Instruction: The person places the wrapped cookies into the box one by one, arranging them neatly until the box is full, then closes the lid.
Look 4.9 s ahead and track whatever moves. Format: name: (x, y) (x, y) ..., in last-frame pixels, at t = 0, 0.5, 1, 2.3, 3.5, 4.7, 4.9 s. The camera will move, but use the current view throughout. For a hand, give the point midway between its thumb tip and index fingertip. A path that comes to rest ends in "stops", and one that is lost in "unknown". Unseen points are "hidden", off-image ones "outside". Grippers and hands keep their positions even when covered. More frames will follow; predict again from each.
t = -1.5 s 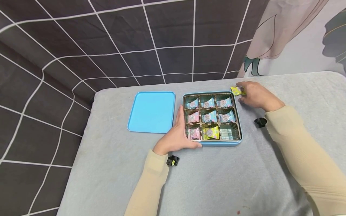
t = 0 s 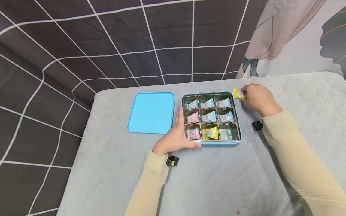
yellow wrapped cookie: (239, 94) (241, 95) (243, 98) (244, 105) (237, 120) (232, 129) (230, 129)
right hand: (245, 95) (248, 96) (250, 98) (251, 107) (246, 121) (237, 130) (236, 130)

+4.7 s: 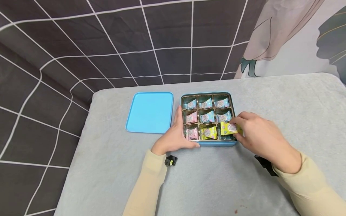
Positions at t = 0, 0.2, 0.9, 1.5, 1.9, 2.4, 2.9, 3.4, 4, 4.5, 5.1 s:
yellow wrapped cookie: (230, 128) (229, 129) (226, 132) (226, 132) (225, 133) (225, 133) (224, 133) (223, 132) (223, 133) (223, 132) (227, 133)
right hand: (236, 130) (234, 130) (232, 132) (228, 134) (228, 134) (231, 130) (231, 130) (232, 132) (232, 134) (230, 127) (231, 124)

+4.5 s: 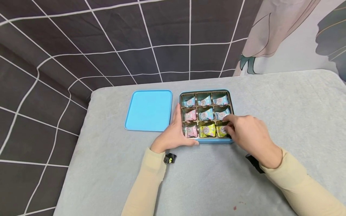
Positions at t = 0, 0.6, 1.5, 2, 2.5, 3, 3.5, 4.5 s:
left hand: (190, 122) (191, 121) (182, 115) (168, 113) (155, 112) (142, 113) (133, 112) (129, 111)
right hand: (228, 125) (230, 122) (217, 119) (204, 118) (191, 121) (178, 128) (165, 133) (154, 135)

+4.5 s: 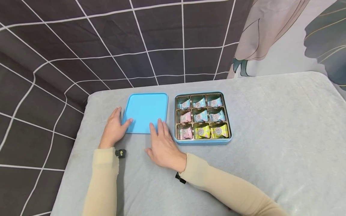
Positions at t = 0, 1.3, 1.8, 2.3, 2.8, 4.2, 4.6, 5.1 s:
blue square box lid: (145, 113) (144, 114) (143, 114) (142, 113) (140, 112) (150, 105) (155, 104) (159, 104)
left hand: (126, 113) (126, 115) (121, 113) (117, 110) (116, 107) (139, 100) (146, 103) (153, 110)
right hand: (150, 137) (153, 131) (152, 131) (150, 132) (142, 124) (143, 98) (147, 94) (154, 94)

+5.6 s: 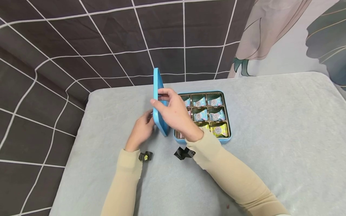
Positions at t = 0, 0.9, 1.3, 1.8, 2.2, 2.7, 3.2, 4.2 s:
blue square box lid: (160, 103) (161, 101) (163, 99) (165, 99) (171, 98) (177, 97) (186, 100) (198, 109)
left hand: (156, 111) (155, 109) (149, 106) (151, 104) (153, 103) (158, 101) (170, 102) (186, 109)
right hand: (156, 95) (164, 94) (175, 90) (185, 92) (192, 93) (201, 95) (211, 97) (224, 105)

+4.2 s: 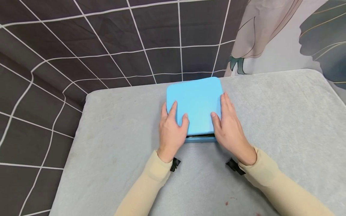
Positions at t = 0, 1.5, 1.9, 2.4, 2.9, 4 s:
right hand: (221, 103) (221, 111) (221, 111) (221, 111) (222, 111) (210, 102)

